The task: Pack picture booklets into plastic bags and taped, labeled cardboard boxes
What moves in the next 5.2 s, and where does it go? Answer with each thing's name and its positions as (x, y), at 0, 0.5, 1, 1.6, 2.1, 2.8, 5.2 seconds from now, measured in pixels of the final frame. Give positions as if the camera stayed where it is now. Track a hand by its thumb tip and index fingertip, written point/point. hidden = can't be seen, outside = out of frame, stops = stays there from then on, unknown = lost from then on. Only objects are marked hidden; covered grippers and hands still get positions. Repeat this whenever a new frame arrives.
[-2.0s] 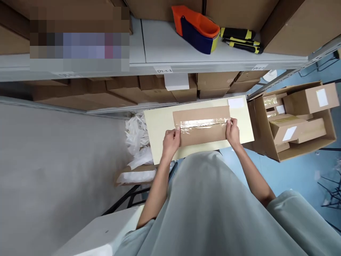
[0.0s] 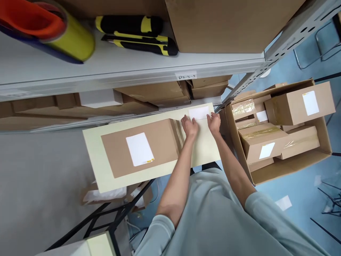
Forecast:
white adhesive label: (199, 113) (198, 113) (195, 113) (195, 113) (175, 139) (193, 167) (123, 185)
right hand: (209, 114)/(210, 113) (209, 113)/(207, 115) (195, 118)/(190, 108) (193, 118)/(189, 107) (190, 117)/(191, 109) (214, 196)/(222, 183) (73, 230)/(101, 216)

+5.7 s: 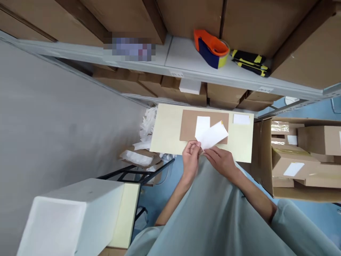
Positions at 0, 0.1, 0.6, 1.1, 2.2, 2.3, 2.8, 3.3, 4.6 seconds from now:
white adhesive label: (214, 135) (209, 136) (207, 142) (204, 152) (205, 128) (205, 127) (204, 125) (204, 125) (200, 127)
left hand: (200, 142)/(198, 146) (201, 144)/(198, 147) (207, 152)/(204, 154) (203, 151)/(202, 147) (196, 130)/(197, 131) (196, 129)/(197, 130) (195, 128)/(197, 129) (195, 128)/(197, 129) (199, 124)/(199, 119)
right hand: (205, 154)/(202, 154) (210, 154)/(207, 155) (229, 140)/(228, 140) (224, 161)/(222, 165) (209, 119)/(210, 121) (209, 119)/(210, 120) (210, 118)/(210, 118) (210, 118)/(210, 118) (209, 120)/(207, 117)

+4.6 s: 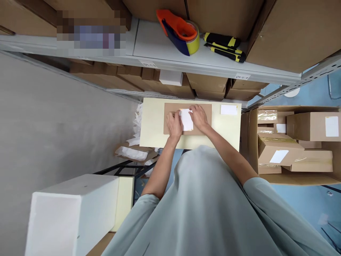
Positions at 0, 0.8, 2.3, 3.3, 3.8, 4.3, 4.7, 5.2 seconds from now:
taped brown cardboard box: (188, 119) (188, 119) (237, 190) (291, 126) (289, 128) stops
white adhesive label: (186, 119) (293, 127) stops
left hand: (180, 117)/(181, 112) (180, 129)/(181, 117) (218, 160)/(222, 151) (263, 141)/(262, 130) (266, 144)/(261, 137) (263, 142)/(261, 142) (254, 153)/(252, 150) (185, 166)/(190, 159)
right hand: (190, 112)/(189, 109) (189, 126)/(192, 114) (254, 223)/(259, 216) unknown

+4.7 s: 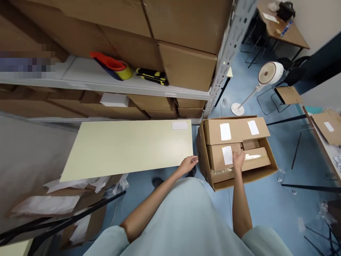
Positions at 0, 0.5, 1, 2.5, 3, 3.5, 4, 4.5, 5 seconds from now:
pink picture booklet: hidden hidden hidden hidden hidden outside (48, 194) (39, 163) (31, 144)
left hand: (200, 161)/(200, 159) (91, 183)/(103, 173) unknown
right hand: (236, 149)/(241, 149) (116, 173)/(130, 157) outside outside outside outside (27, 213)/(45, 205) (35, 172)/(60, 159) (19, 146)/(47, 147)

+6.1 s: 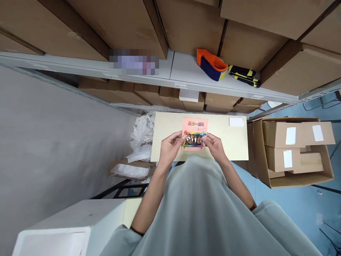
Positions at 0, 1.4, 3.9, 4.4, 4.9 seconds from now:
pink picture booklet: (194, 134) (167, 138) (166, 124) stops
translucent white plastic bag: hidden hidden (135, 160) (112, 159) (140, 141)
left hand: (188, 135)/(184, 132) (154, 141)/(155, 139) (133, 160)/(135, 162) (111, 162)/(115, 163) (141, 144)/(140, 143)
right hand: (203, 137)/(198, 135) (168, 141)/(172, 141) (141, 158)/(140, 157) (120, 154)/(125, 156) (148, 144)/(151, 147)

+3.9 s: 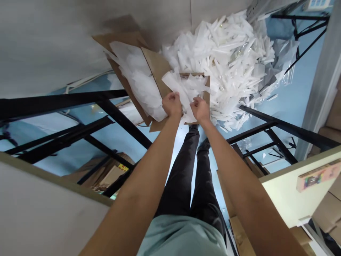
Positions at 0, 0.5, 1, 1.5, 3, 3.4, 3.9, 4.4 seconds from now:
translucent white plastic bag: (184, 96) (221, 120) (338, 219) (302, 228) (283, 216) (297, 226) stops
left hand: (178, 90)/(177, 94) (201, 105)/(196, 109) (321, 216)/(312, 198) (292, 222)/(295, 210) (276, 210)/(273, 209) (292, 222)/(293, 213) (294, 213)/(296, 202) (285, 210)/(286, 206)
right hand: (191, 104)/(191, 99) (241, 132)/(237, 140) (325, 230)/(305, 224) (299, 234)/(287, 228) (277, 221)/(273, 220) (287, 217)/(291, 207) (285, 214)/(291, 208) (287, 217)/(290, 208)

